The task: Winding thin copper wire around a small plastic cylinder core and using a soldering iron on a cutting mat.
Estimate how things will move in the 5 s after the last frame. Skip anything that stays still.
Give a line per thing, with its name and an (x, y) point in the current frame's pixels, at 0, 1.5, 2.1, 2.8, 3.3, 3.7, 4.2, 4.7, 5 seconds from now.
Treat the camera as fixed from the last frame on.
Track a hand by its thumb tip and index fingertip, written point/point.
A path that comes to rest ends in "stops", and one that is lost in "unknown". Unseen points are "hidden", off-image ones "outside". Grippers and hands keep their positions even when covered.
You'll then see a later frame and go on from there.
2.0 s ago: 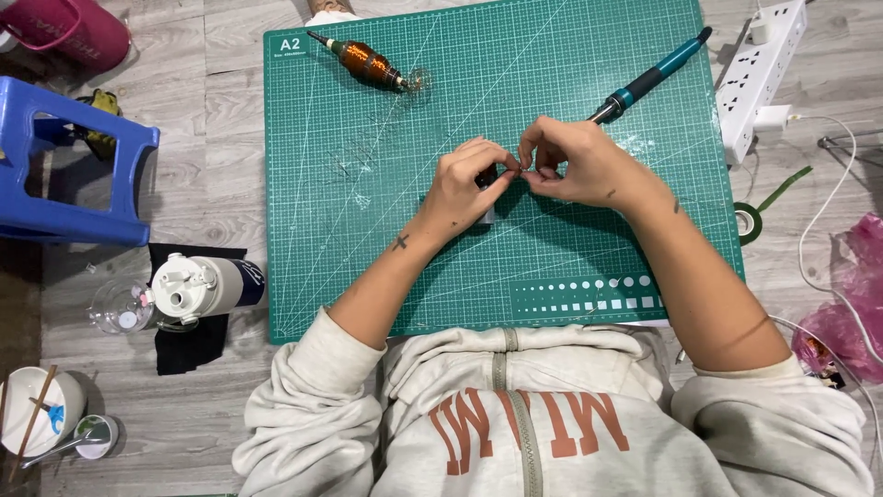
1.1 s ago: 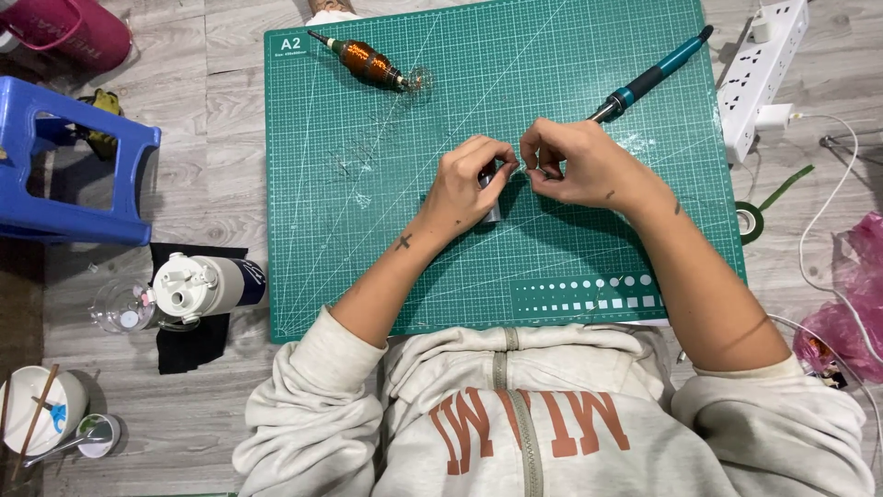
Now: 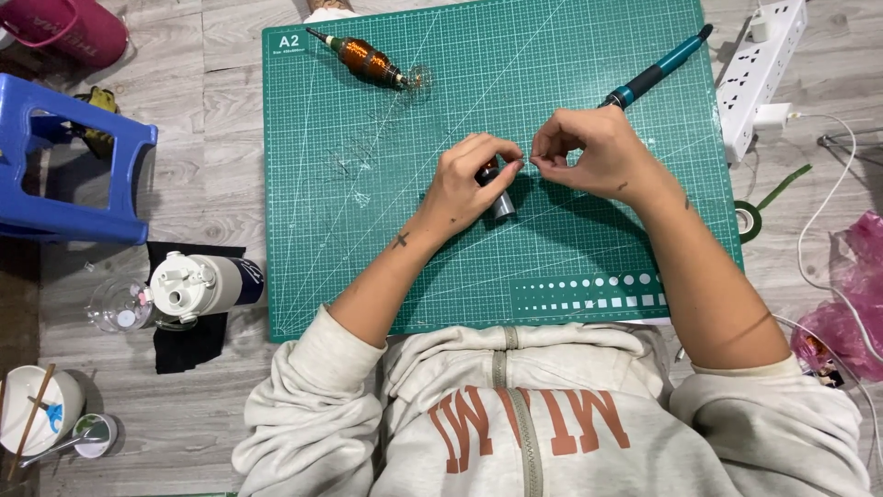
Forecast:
right hand: (538, 157)/(542, 151) (527, 156)/(542, 155) (525, 154)/(543, 151) (526, 151)/(543, 151) (521, 154)/(540, 156) (517, 161)/(539, 163) (520, 161)/(542, 167) stops

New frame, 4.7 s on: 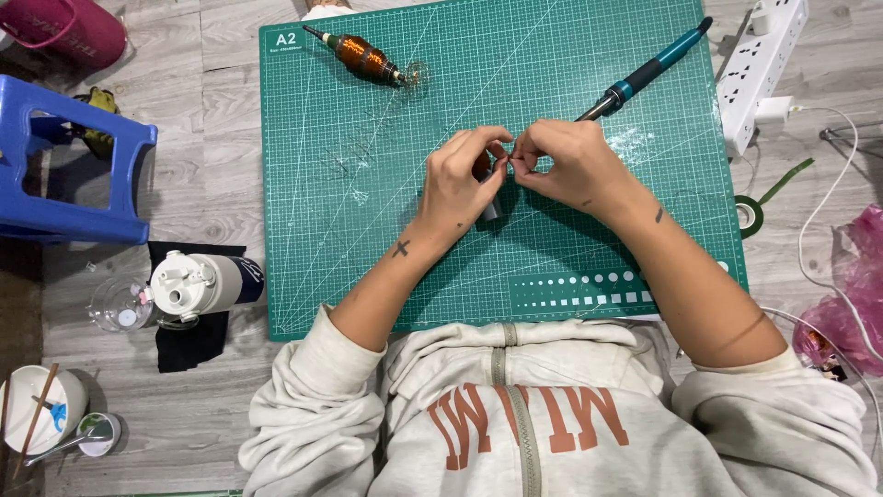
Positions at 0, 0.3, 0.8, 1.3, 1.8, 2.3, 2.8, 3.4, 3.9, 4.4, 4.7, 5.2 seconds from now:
grey plastic cylinder wound with copper wire: (483, 174) (484, 174) (479, 174) (479, 174) (479, 174) (479, 174) (479, 174) (473, 173) (463, 135) (475, 135) (481, 139) (473, 135)
left hand: (502, 158)/(512, 136) (504, 160)/(514, 142) (499, 158)/(502, 129) (502, 158)/(501, 133) (501, 157)/(502, 134) (500, 158)/(502, 132) (500, 154)/(510, 142) (483, 166)/(460, 148) (479, 141)/(465, 103) (495, 140)/(488, 93) (499, 148)/(496, 104) (493, 142)/(494, 122)
right hand: (516, 159)/(538, 165) (515, 160)/(538, 168) (518, 152)/(545, 165) (520, 151)/(545, 167) (521, 150)/(545, 168) (521, 147)/(543, 168) (522, 139)/(557, 156) (529, 147)/(529, 137) (545, 130)/(529, 113) (521, 135)/(512, 130) (517, 138)/(510, 142) (525, 144)/(518, 146)

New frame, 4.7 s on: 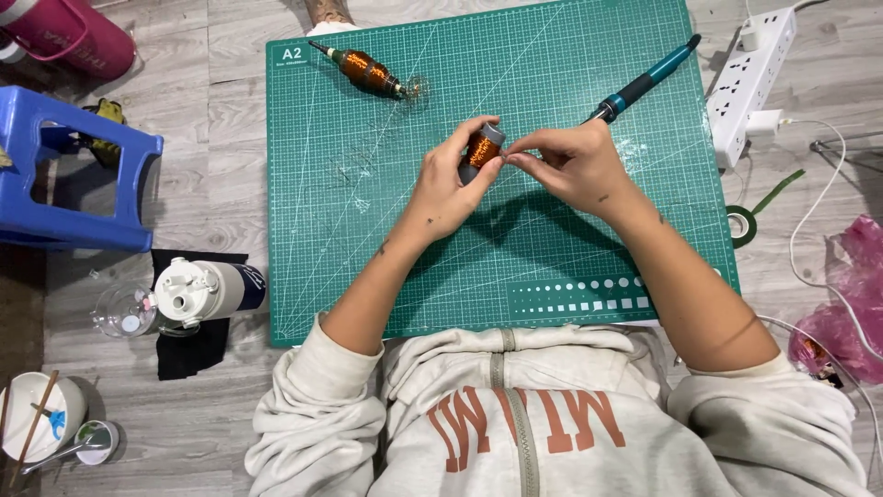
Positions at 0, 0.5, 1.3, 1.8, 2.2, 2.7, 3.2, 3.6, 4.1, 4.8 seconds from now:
grey plastic cylinder wound with copper wire: (481, 152) (474, 148) (501, 191) (480, 185) (465, 170) (452, 183) (450, 191) (455, 199) (452, 208) (454, 234)
left hand: (499, 160)/(496, 118) (493, 155)/(494, 135) (512, 202)/(501, 162) (509, 195)/(500, 169) (499, 171)/(489, 160) (494, 175)/(478, 179) (498, 191)/(481, 192) (507, 203)/(486, 202) (508, 200)/(487, 203) (511, 213)/(490, 224)
right hand: (516, 151)/(509, 154) (524, 157)/(518, 158) (521, 165)/(512, 162) (521, 167)/(517, 162) (527, 160)/(527, 158) (530, 172)/(533, 174) (533, 187)/(537, 198) (532, 194)/(532, 210) (532, 200)/(533, 216) (545, 204)/(542, 217)

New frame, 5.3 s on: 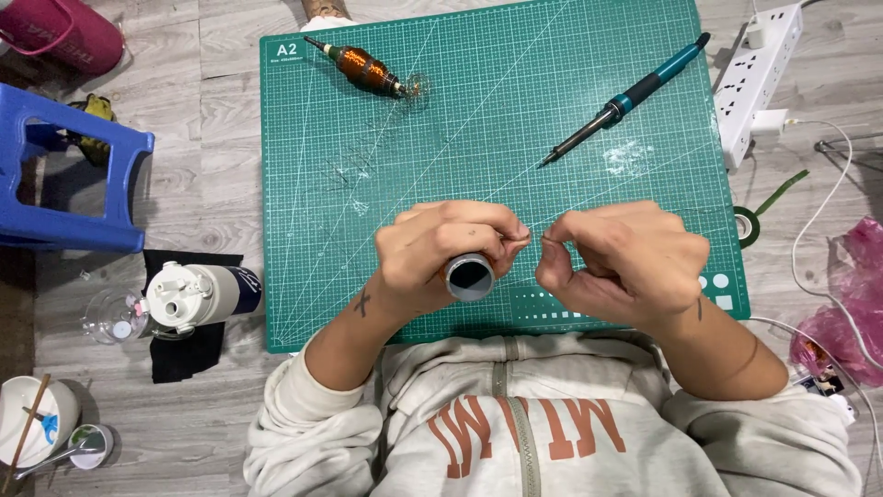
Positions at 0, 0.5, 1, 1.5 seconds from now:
grey plastic cylinder wound with copper wire: (466, 269) (465, 246) (467, 260) (463, 263)
left hand: (519, 230)/(502, 251) (512, 210)/(502, 231) (515, 214)/(504, 241) (514, 243)/(495, 244)
right hand: (558, 217)/(542, 234) (548, 205)/(539, 211) (543, 212)/(532, 222) (539, 233)/(540, 227)

